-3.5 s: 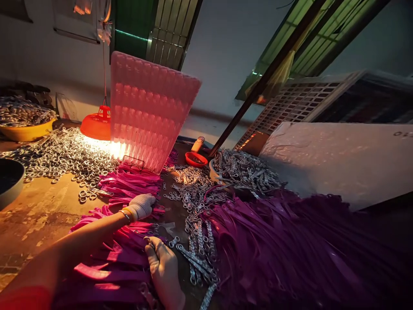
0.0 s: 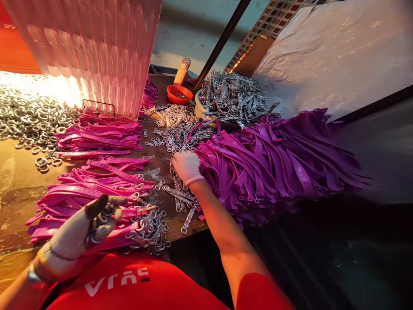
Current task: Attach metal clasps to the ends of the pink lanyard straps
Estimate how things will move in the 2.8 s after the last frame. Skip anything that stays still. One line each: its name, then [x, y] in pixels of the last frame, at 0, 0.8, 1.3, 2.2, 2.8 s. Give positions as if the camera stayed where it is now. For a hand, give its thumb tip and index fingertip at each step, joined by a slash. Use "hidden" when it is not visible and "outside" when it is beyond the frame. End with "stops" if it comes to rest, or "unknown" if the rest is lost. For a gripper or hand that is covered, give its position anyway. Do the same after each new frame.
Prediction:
handful of metal clasps: [102, 224] [115, 230] [109, 239] hidden hidden
small metal clasp: hidden [124, 208] [124, 213] [168, 182] [159, 190]
left hand: [110, 198]/[122, 204] [119, 208]/[128, 208] [120, 212]/[116, 231] [151, 176]/[153, 177] [141, 182]/[138, 186]
right hand: [172, 161]/[175, 162] [122, 213]/[114, 197] [127, 217]/[122, 220] [172, 188]/[165, 193] [164, 195]/[158, 194]

